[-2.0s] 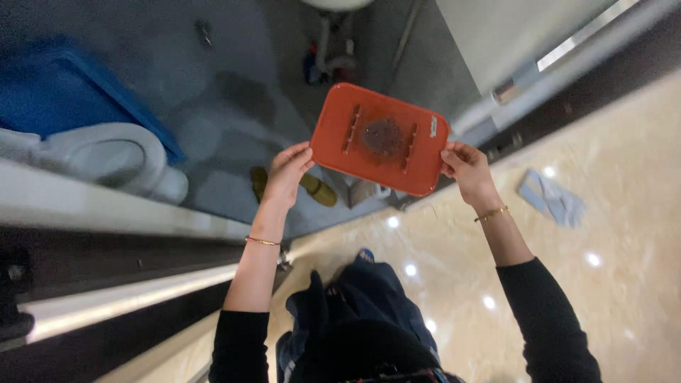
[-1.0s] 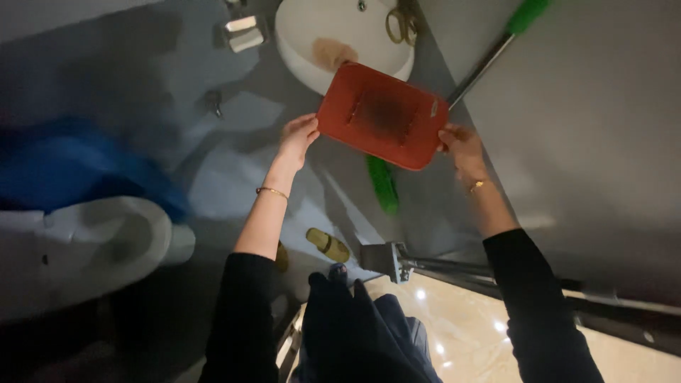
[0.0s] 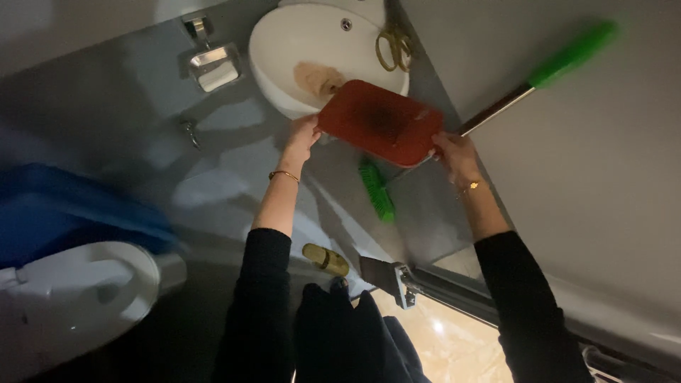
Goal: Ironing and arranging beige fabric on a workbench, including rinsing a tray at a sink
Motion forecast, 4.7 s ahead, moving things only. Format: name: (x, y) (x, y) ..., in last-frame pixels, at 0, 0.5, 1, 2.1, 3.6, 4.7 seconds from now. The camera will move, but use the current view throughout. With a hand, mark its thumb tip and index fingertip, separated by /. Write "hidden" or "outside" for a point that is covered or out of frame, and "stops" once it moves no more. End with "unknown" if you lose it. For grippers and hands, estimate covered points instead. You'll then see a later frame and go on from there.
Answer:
red rectangular tray: (380, 122) (382, 122) (364, 118) (385, 124) (395, 56) (408, 337)
left hand: (322, 112)/(322, 113) (313, 111)/(305, 111) (429, 109)/(419, 116) (419, 73)/(419, 95) (383, 27)/(378, 14) (382, 261)/(376, 256)
right hand: (430, 134)/(431, 140) (435, 134)/(433, 137) (432, 129)/(430, 134) (426, 110)/(425, 118) (412, 37)/(402, 6) (475, 376)/(473, 361)

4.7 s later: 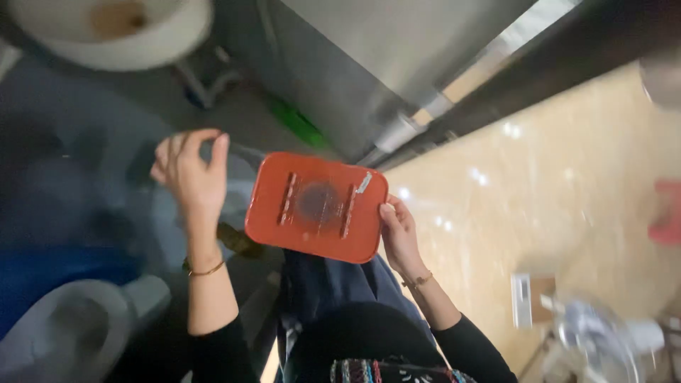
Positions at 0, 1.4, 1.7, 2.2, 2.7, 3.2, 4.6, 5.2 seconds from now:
red rectangular tray: (316, 206) (451, 305) outside outside outside outside outside outside
left hand: (225, 141)/(217, 139) (461, 254)/(449, 250) outside outside outside outside outside outside
right hand: (384, 206)/(380, 196) (486, 371)/(490, 360) outside outside outside outside outside outside

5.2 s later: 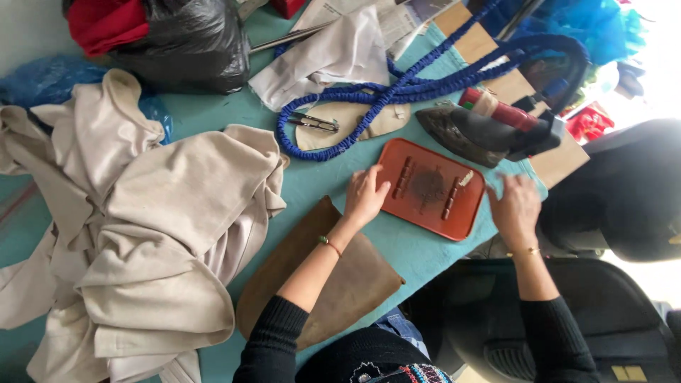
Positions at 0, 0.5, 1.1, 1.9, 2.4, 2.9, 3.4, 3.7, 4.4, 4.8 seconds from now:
steam iron with red handle: (484, 130) (476, 128) (442, 188) (446, 177) stops
beige skirt: (176, 234) (176, 234) (176, 234) (176, 234) (200, 222) (213, 218) (195, 227) (190, 226) (187, 227) (217, 226)
left hand: (389, 184)/(382, 167) (311, 263)/(301, 244) (308, 269)/(297, 250) (264, 356)/(265, 365) outside (88, 339)/(74, 326) (149, 278)/(161, 282) (156, 281)/(155, 279) (101, 299)/(105, 309) (120, 320)/(109, 314)
right hand: (488, 191)/(498, 174) (487, 116)/(492, 106) (454, 178)/(449, 162) (270, 270)/(270, 261) (209, 252)/(216, 267) (227, 237)/(217, 230) (196, 266)/(193, 267) (190, 264)/(182, 265) (210, 247)/(219, 248) (244, 234)/(250, 237)

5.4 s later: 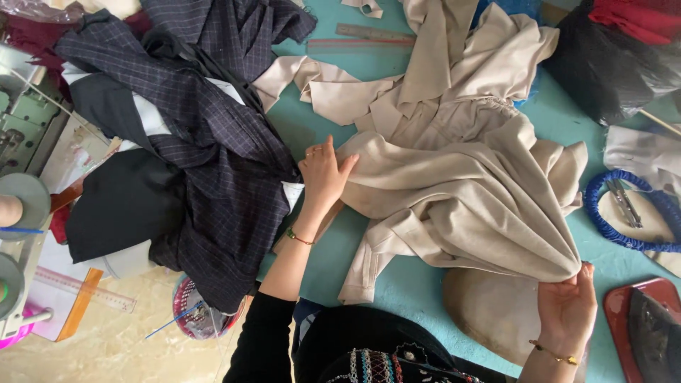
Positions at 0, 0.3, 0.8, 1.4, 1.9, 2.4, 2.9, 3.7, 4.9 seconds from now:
beige skirt: (468, 202) (476, 211) (475, 202) (484, 267) (449, 347) outside outside outside outside
left hand: (355, 157)/(330, 138) (359, 160)/(335, 169) (372, 231)/(378, 217) (420, 332)/(411, 299) outside outside outside outside outside
right hand: (581, 269)/(586, 270) (591, 274)/(580, 268) (473, 264)/(512, 228) (476, 347)/(482, 346) outside outside outside outside outside

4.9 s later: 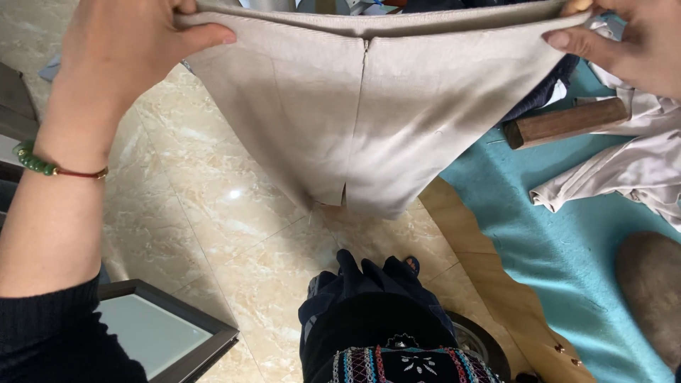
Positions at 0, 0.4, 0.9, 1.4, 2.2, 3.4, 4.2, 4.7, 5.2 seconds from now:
beige skirt: (367, 106) (379, 144) (398, 177) (397, 177) (391, 151) (665, 242) outside outside outside
left hand: (227, 37)/(175, 40) (225, 115)/(230, 112) (389, 147)/(362, 140) (403, 160)/(399, 142) (348, 189)/(367, 177) (609, 193)/(615, 193) outside outside outside
right hand: (555, 34)/(567, 25) (540, 113)/(574, 93) (409, 163)/(423, 144) (411, 190)/(434, 116) (435, 90)/(483, 45) outside outside outside unknown

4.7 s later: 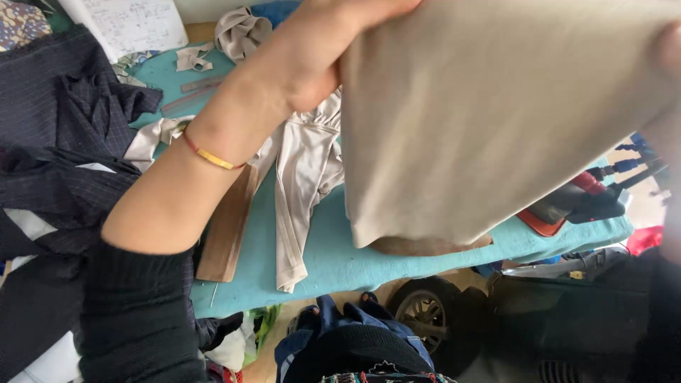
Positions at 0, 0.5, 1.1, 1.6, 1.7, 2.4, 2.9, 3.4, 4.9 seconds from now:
beige skirt: (479, 117) (504, 37) (427, 228) (410, 263) (408, 259) (416, 202) (418, 199) (418, 205) (291, 171)
left hand: (411, 10)/outside (442, 6)/(455, 1) (368, 307)/(381, 305) (337, 355)/(310, 350) (339, 331)/(323, 331) (382, 161)/(365, 157) (450, 200)/(458, 170) (417, 190)/(415, 159) (236, 196)/(256, 191)

